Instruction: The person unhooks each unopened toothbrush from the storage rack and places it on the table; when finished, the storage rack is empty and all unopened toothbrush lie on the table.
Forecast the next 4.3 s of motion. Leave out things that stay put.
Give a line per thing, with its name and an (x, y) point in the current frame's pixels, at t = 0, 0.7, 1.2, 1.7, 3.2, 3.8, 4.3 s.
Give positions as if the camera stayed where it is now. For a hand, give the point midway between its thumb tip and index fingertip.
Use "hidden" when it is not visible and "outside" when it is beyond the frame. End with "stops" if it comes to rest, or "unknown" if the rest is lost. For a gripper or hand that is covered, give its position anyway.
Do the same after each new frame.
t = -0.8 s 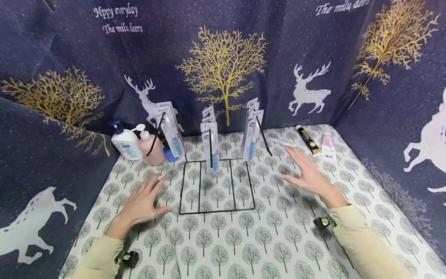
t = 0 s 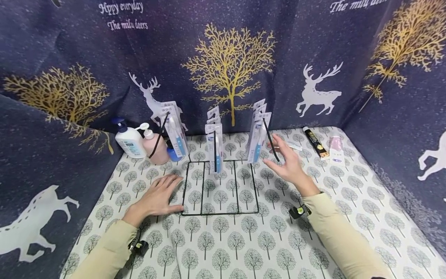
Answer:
packaged blue toothbrush: (259, 139) (258, 139) (257, 140) (258, 140) (265, 163) (268, 175) (272, 186)
right hand: (269, 149) (264, 142) (262, 141) (263, 140) (272, 161) (276, 172) (280, 183)

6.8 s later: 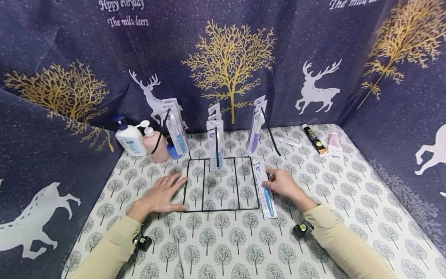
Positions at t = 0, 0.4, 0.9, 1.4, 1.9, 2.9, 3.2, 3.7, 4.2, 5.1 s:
packaged purple toothbrush: (256, 130) (256, 130) (256, 130) (256, 130) (255, 132) (259, 142) (262, 149) (268, 161) (271, 173) (280, 193)
right hand: (263, 178) (265, 169) (269, 133) (263, 128) (260, 132) (267, 139) (270, 146) (277, 159) (281, 171) (290, 191)

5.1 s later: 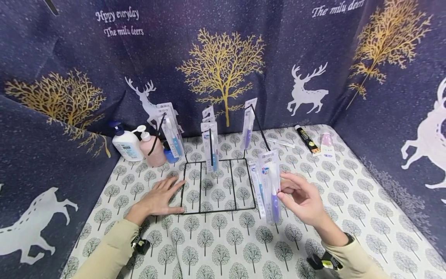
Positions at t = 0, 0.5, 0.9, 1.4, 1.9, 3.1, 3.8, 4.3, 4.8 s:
packaged purple toothbrush: (272, 188) (290, 171) (279, 171) (275, 180) (274, 183) (268, 184) stops
right hand: (281, 187) (299, 166) (284, 162) (276, 172) (274, 176) (271, 157) (256, 129) (249, 134) (252, 135)

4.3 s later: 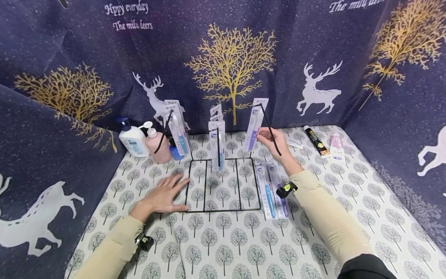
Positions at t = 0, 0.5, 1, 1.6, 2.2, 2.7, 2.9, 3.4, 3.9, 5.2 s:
packaged purple toothbrush: (256, 126) (256, 129) (259, 134) (262, 143) (267, 157) (271, 167) (273, 173) (272, 181) (275, 189) (292, 187)
right hand: (257, 134) (260, 135) (266, 136) (271, 146) (277, 160) (281, 172) (283, 178) (287, 189) (296, 198) (298, 183)

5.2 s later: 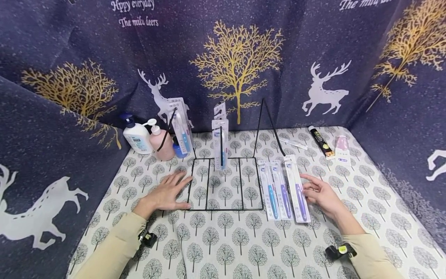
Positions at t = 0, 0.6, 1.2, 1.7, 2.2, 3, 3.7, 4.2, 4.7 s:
packaged blue toothbrush: (220, 145) (220, 145) (220, 145) (220, 145) (220, 145) (220, 145) (221, 146) (221, 154) (221, 161)
right hand: (302, 185) (300, 187) (301, 188) (301, 191) (293, 178) (248, 154) (225, 151) (229, 153) (229, 159)

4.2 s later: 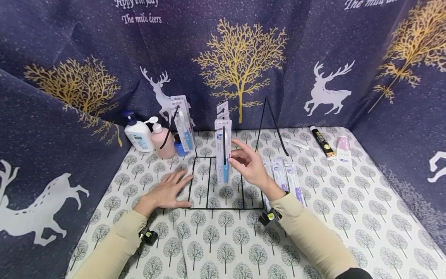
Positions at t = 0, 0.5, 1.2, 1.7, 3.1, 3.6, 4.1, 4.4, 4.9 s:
packaged blue toothbrush: (223, 153) (223, 160) (226, 183) (229, 198) (317, 180) (313, 192) (312, 193) (311, 194) (310, 189)
right hand: (231, 152) (231, 158) (234, 180) (237, 194) (320, 169) (315, 181) (314, 183) (315, 184) (302, 172)

